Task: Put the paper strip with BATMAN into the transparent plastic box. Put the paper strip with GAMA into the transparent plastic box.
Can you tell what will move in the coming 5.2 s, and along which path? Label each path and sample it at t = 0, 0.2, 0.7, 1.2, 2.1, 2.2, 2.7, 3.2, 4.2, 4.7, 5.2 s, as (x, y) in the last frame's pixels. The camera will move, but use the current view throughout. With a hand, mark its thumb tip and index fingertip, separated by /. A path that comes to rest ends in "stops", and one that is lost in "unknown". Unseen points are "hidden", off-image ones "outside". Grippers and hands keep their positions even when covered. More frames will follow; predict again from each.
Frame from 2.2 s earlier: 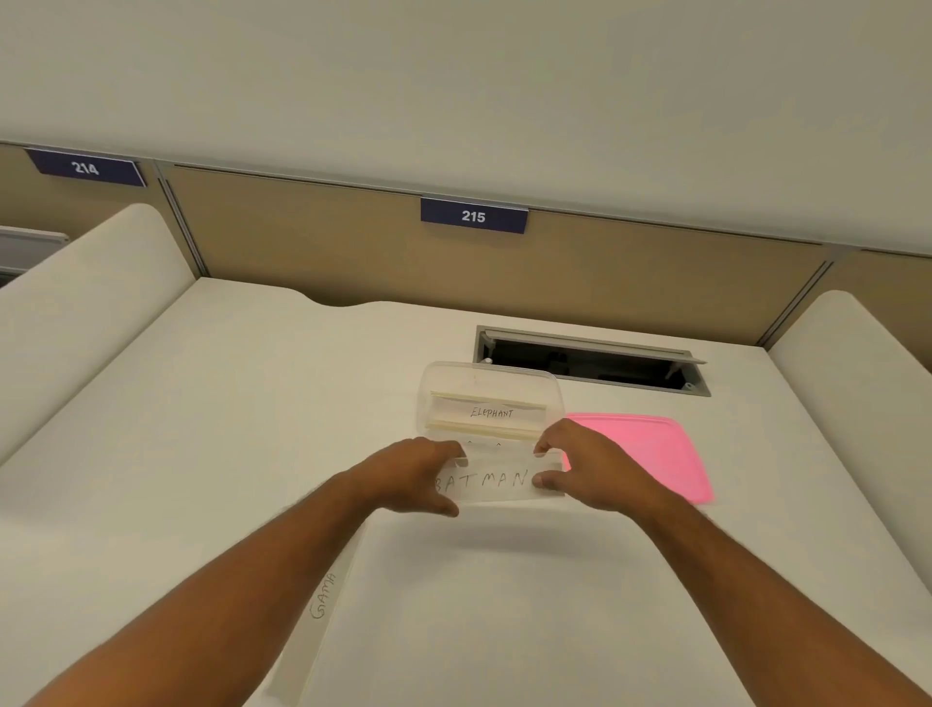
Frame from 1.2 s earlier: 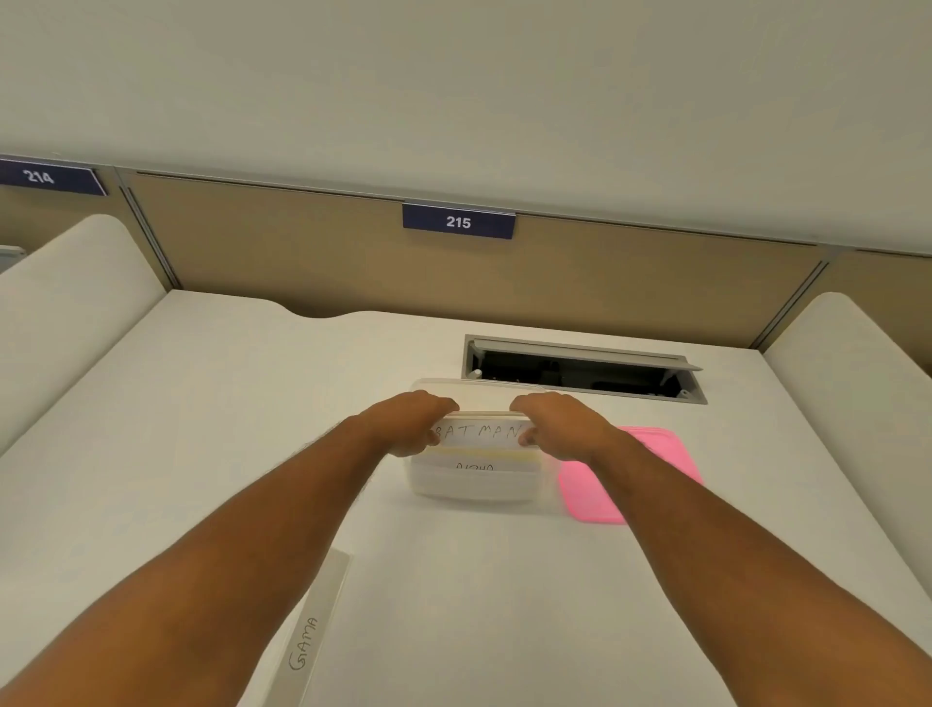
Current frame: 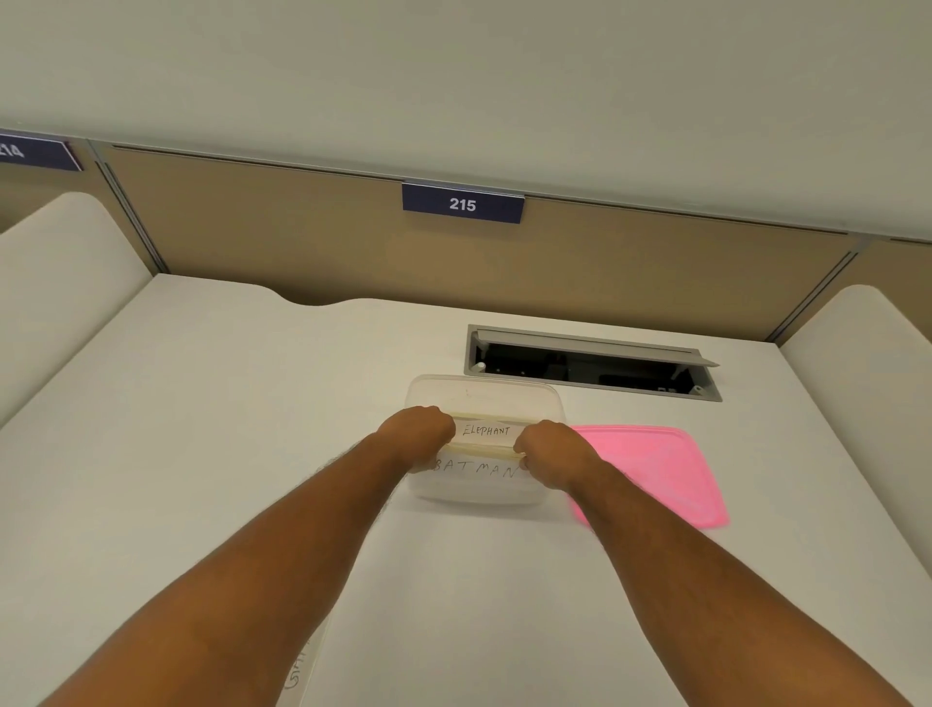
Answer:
paper strip labeled GAMA: (301, 663) (301, 663) (301, 663) (301, 663) (358, 630) (371, 621) (444, 551) (469, 549) (491, 427) (493, 407) (483, 423)
left hand: (430, 457)/(438, 439) (436, 454)/(443, 433) (433, 443)/(427, 443) (342, 515)/(331, 519) (423, 548)/(412, 528) (432, 549)/(419, 531) (428, 587)/(421, 541) (413, 588)/(424, 537) (445, 444)/(462, 399) (452, 422)/(450, 383) (438, 432)/(435, 410)
right hand: (531, 459)/(527, 455) (521, 460)/(524, 452) (489, 446)/(507, 454) (404, 535)/(432, 540) (429, 571)/(424, 528) (432, 570)/(423, 532) (496, 544)/(485, 514) (529, 545)/(527, 514) (532, 451)/(525, 399) (528, 426)/(525, 387) (522, 431)/(520, 409)

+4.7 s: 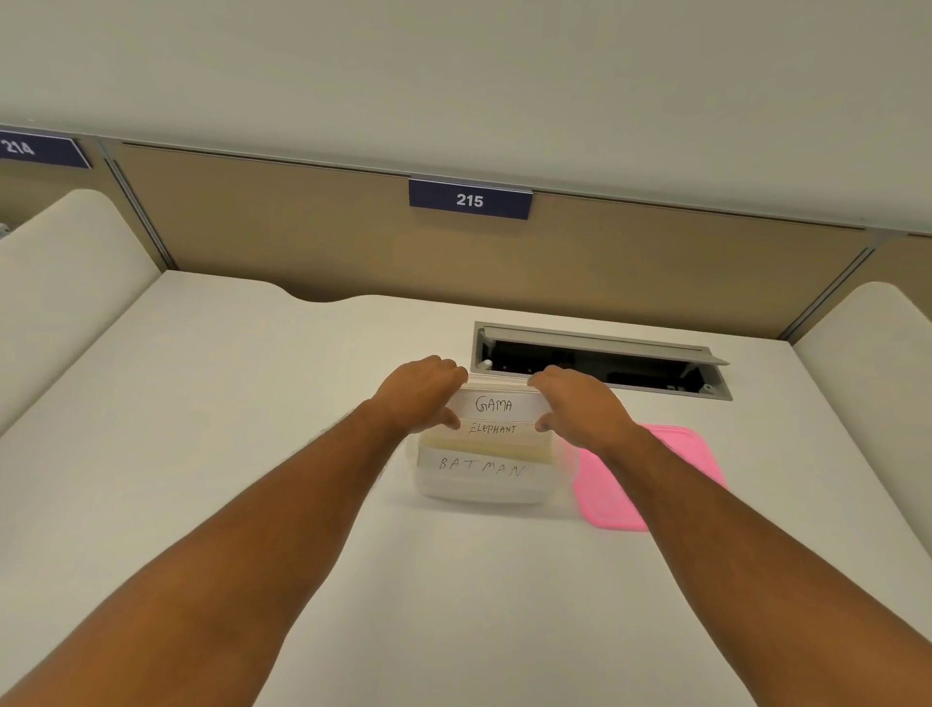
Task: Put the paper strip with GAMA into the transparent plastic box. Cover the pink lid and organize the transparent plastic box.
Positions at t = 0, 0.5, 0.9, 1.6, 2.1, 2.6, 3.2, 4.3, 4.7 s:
paper strip labeled GAMA: (499, 405) (490, 421) (490, 425) (491, 426) (491, 426) (491, 426) (491, 426) hidden hidden
pink plastic lid: (645, 478) (645, 478) (645, 478) (645, 478) (652, 475) (670, 424) (518, 362) (494, 422) (495, 423)
left hand: (459, 421)/(457, 381) (445, 430)/(442, 408) (444, 431)/(444, 411) (462, 418)/(455, 384) (440, 424)/(425, 386) (443, 423)/(435, 387) (401, 396)/(419, 409) (412, 440)/(408, 426) (416, 431)/(401, 407)
right hand: (535, 425)/(532, 385) (529, 430)/(528, 408) (533, 430)/(529, 415) (583, 406)/(580, 400) (571, 502)/(590, 496) (640, 435)/(640, 429) (594, 398)/(592, 388) (572, 457)/(579, 451) (572, 445)/(587, 436)

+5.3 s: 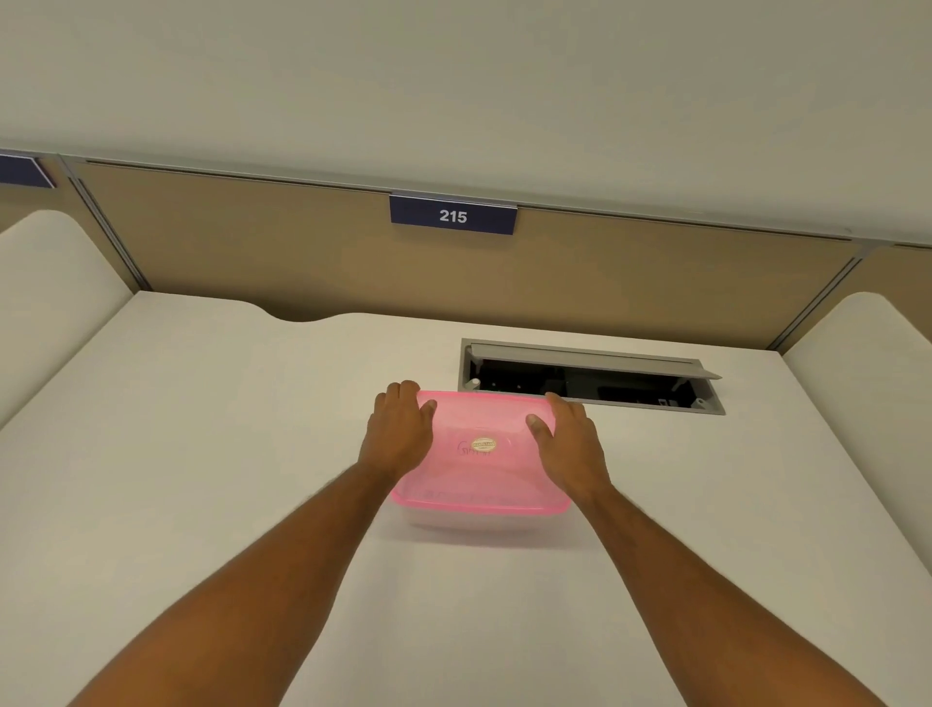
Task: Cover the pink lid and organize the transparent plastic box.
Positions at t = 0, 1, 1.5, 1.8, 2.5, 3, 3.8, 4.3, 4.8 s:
pink plastic lid: (482, 449) (483, 463) stops
transparent plastic box: (482, 475) (481, 485) (481, 490) stops
left hand: (428, 399)/(418, 388) (429, 393)/(425, 404) (430, 396)/(426, 407) (430, 397)/(426, 407) (430, 398)/(425, 407) (418, 431)/(400, 422) (404, 445)/(393, 434) (403, 416)/(399, 426) (402, 412)/(401, 430)
right hand: (534, 414)/(550, 394) (552, 399)/(551, 414) (555, 417)/(550, 422) (558, 419)/(551, 421) (557, 397)/(552, 424) (554, 455)/(574, 451) (554, 453)/(566, 449) (551, 421)/(548, 444) (550, 420)/(550, 443)

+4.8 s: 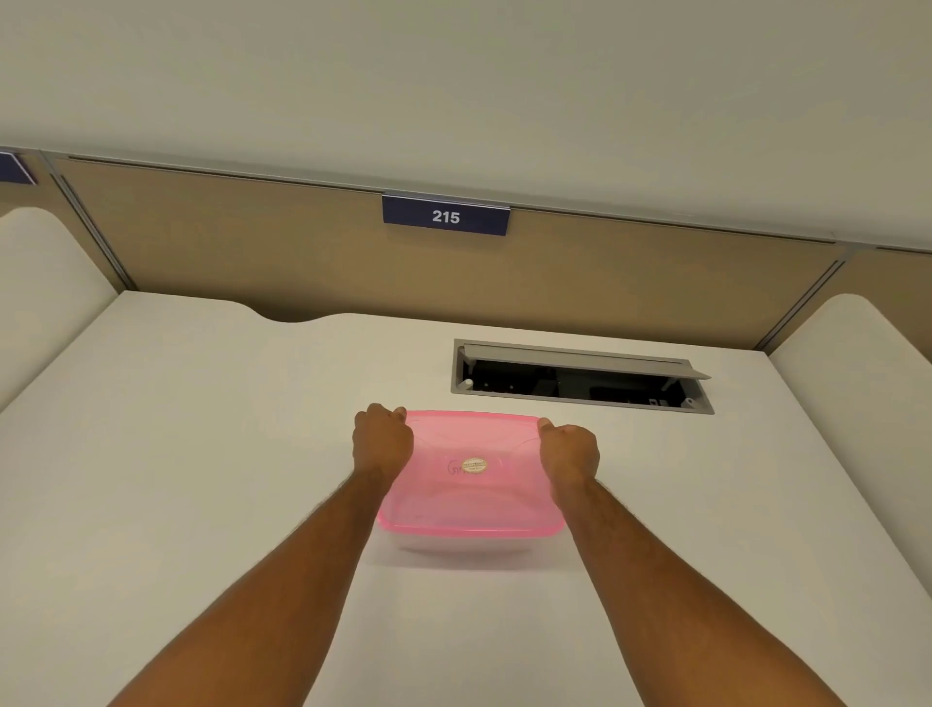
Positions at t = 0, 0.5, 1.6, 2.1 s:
left hand: (396, 414)/(394, 432) (387, 437)/(377, 455) (420, 389)/(415, 419) (414, 396)/(414, 417)
right hand: (543, 420)/(543, 444) (557, 435)/(566, 461) (520, 385)/(523, 417) (527, 411)/(523, 420)

